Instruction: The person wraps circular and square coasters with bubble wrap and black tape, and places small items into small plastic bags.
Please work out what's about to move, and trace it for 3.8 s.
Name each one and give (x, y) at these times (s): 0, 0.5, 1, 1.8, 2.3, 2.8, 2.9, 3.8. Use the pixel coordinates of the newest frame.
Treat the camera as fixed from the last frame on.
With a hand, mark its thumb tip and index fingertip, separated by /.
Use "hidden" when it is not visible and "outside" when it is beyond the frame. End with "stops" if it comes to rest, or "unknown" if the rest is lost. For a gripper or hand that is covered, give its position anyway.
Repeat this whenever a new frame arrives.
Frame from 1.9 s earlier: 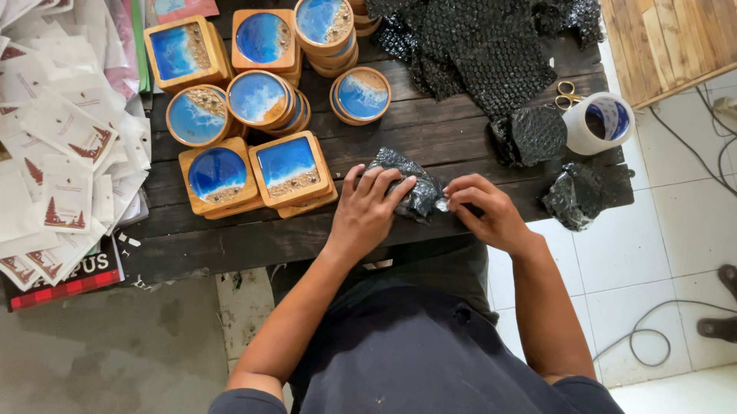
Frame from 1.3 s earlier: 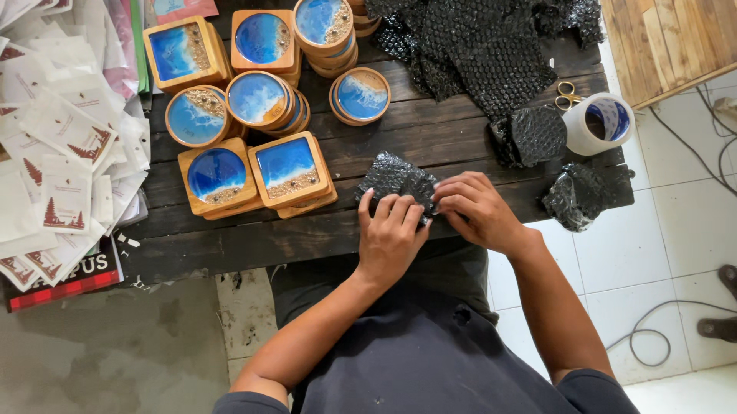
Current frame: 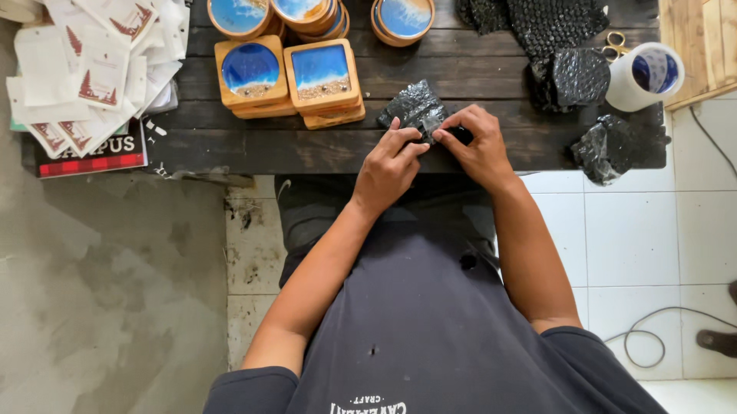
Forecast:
left hand: (417, 148)/(427, 145) (422, 158)/(430, 142) (422, 153)/(435, 132) (424, 156)/(436, 133) (425, 160)/(421, 115) (432, 163)/(422, 120) (408, 167)/(406, 143) (209, 191)/(214, 196)
right hand: (435, 132)/(439, 128) (430, 134)/(440, 129) (432, 131)/(442, 130) (429, 127)/(442, 123) (432, 138)/(426, 118) (431, 139)/(424, 118) (432, 139)/(424, 119) (429, 138)/(418, 119)

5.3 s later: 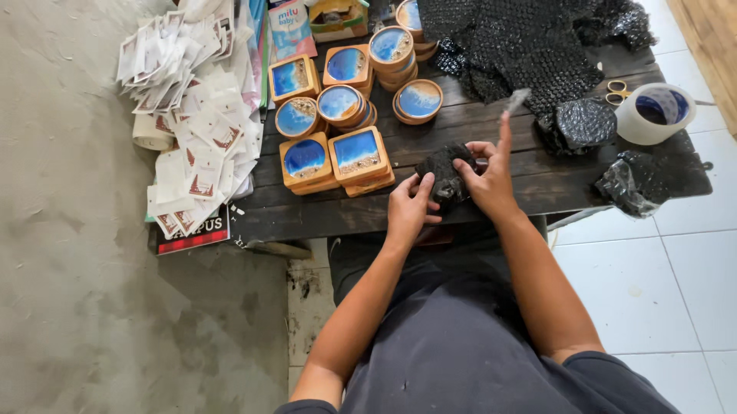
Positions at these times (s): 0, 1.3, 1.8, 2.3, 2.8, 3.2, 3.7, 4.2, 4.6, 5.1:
coaster wrapped in black bubble wrap: (447, 173) (439, 198) (441, 192) (440, 199) (439, 199) (439, 198) (439, 194) (436, 189) (438, 185) (535, 152)
piece of clear tape: (517, 100) (495, 114) (503, 122) (496, 128) (444, 194) (438, 193) (442, 189) (435, 184) (435, 181) hidden
left hand: (432, 173)/(421, 174) (430, 178)/(435, 170) (444, 199)/(436, 174) (437, 193)/(434, 187) (436, 187)/(433, 183) (427, 186)/(431, 184) (443, 195)/(431, 176) (437, 188)/(432, 174) (436, 190)/(429, 177) (428, 188)/(429, 172)
right hand: (457, 162)/(508, 117) (449, 177)/(491, 130) (452, 193)/(497, 141) (447, 192)/(490, 144) (448, 198)/(456, 187) (446, 197)/(448, 176) (442, 174)/(446, 176) (442, 158)/(433, 164) (449, 189)/(449, 177) (549, 161)/(573, 140)

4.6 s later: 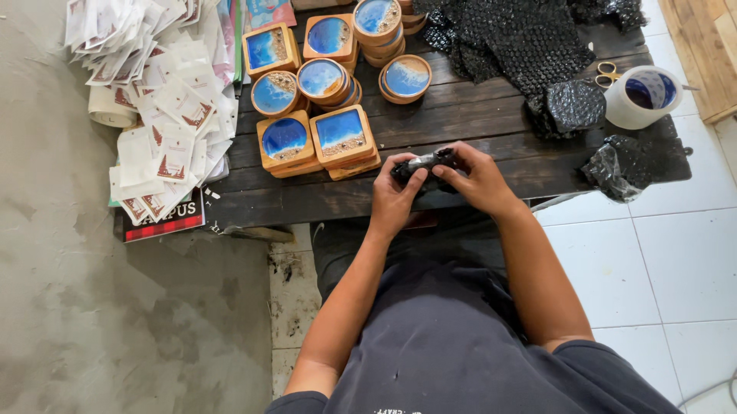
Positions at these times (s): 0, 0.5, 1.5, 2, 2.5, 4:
coaster wrapped in black bubble wrap: (426, 167) (526, 132) (584, 98) (594, 93) (588, 99) (588, 99)
bunch of black bubble wrap sheets: (516, 40) (516, 40) (516, 40) (516, 40) (516, 40) (517, 21)
left hand: (423, 171)/(416, 158) (415, 169)/(416, 153) (453, 196)/(460, 178) stops
right hand: (436, 170)/(437, 158) (539, 143)/(565, 120) (610, 97)/(631, 71) (646, 114)/(626, 90) (627, 97)/(612, 75) (473, 76)/(480, 57)

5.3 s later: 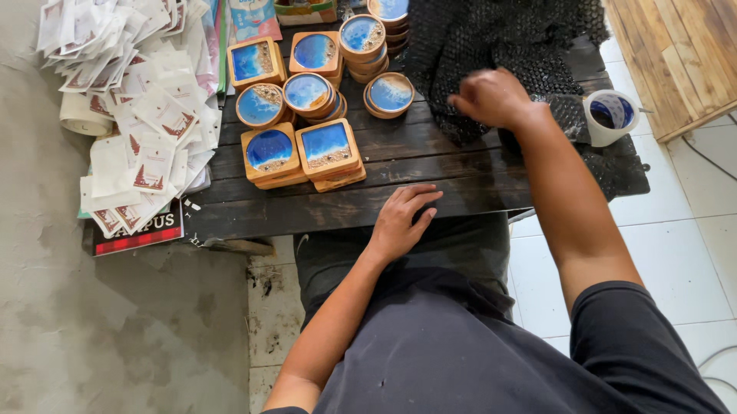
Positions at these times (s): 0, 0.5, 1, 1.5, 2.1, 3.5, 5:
black bubble wrap square: hidden hidden hidden hidden hidden (410, 175) (465, 107)
bunch of black bubble wrap sheets: (489, 48) (477, 41) (476, 42) (476, 30) (490, 48) (461, 35) (468, 39)
left hand: (433, 208)/(441, 194) (434, 210)/(442, 194) (434, 210)/(441, 194) (433, 204)/(440, 187) (414, 56)/(417, 44) (378, 99)/(377, 75) (429, 64)/(435, 36)
right hand: (448, 99)/(468, 103) (432, 98)/(442, 77) (438, 104)/(451, 86) (501, 39)/(501, 42) (559, 47)/(553, 51) (435, 202)/(430, 176) (455, 123)/(451, 99)

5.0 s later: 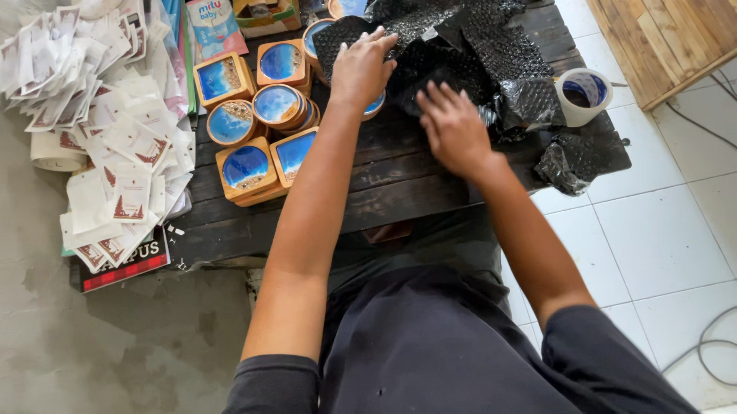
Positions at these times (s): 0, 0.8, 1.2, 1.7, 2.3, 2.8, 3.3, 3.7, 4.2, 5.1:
round blue resin coaster: (373, 103) (373, 103) (373, 103) (373, 103) (353, 93) (379, 143) (390, 179) (390, 180) (390, 180) hidden
black bubble wrap square: (435, 101) (413, 181) (413, 181) (413, 181) (413, 181) (381, 193) (346, 207) stops
black bubble wrap square: (444, 111) (444, 111) (444, 111) (444, 111) (444, 111) (444, 111) (444, 111) (440, 122) (433, 142) (387, 177)
bunch of black bubble wrap sheets: (426, 34) (424, 28) (417, 68) stops
left hand: (392, 63)/(395, 34) (395, 83)/(397, 47) (430, 88)/(437, 55) (276, 100)/(279, 103) (410, 241)/(402, 199) (376, 211)/(361, 187) (376, 210)/(372, 182) (377, 209)/(363, 179) (372, 206)/(365, 182) (364, 170)/(357, 141)
right hand: (424, 120)/(418, 95) (483, 80)/(486, 83) (509, 69)/(501, 72) (448, 166)/(446, 149) (366, 107)/(369, 105) (393, 166)/(397, 165) (407, 198)/(408, 197) (447, 163)/(448, 151) (478, 139)/(475, 138) (425, 188)/(424, 171)

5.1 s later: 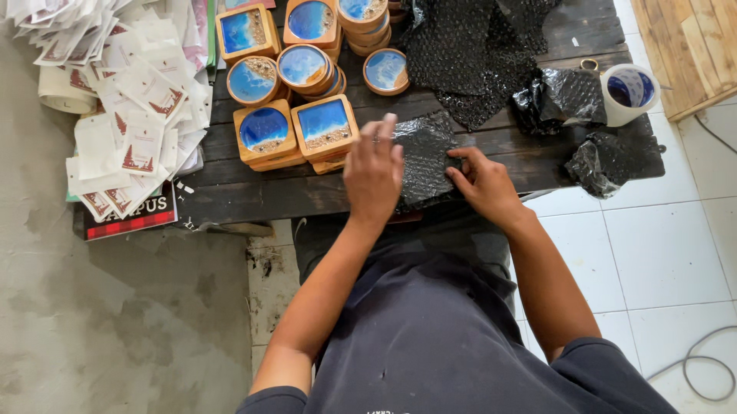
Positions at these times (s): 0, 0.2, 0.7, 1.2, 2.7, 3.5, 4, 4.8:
black bubble wrap square: (421, 195) hidden hidden hidden (412, 169) (416, 177) (380, 192) (331, 220)
black bubble wrap square: (421, 155) (424, 154) (423, 155) (426, 157) (419, 159) (419, 165) (408, 169) (396, 172)
left hand: (392, 146)/(391, 114) (440, 174)/(432, 136) (438, 179)/(424, 133) (424, 170)/(414, 128) (427, 168)/(435, 141) (428, 170)/(420, 147) (421, 174)/(418, 147) (203, 240)/(208, 237)
right hand: (451, 172)/(452, 154) (453, 176)/(450, 155) (435, 169)/(439, 131) (426, 186)/(439, 129) (442, 130)/(443, 116) (427, 164)/(433, 164) (432, 169)/(421, 152) (424, 173)/(419, 160)

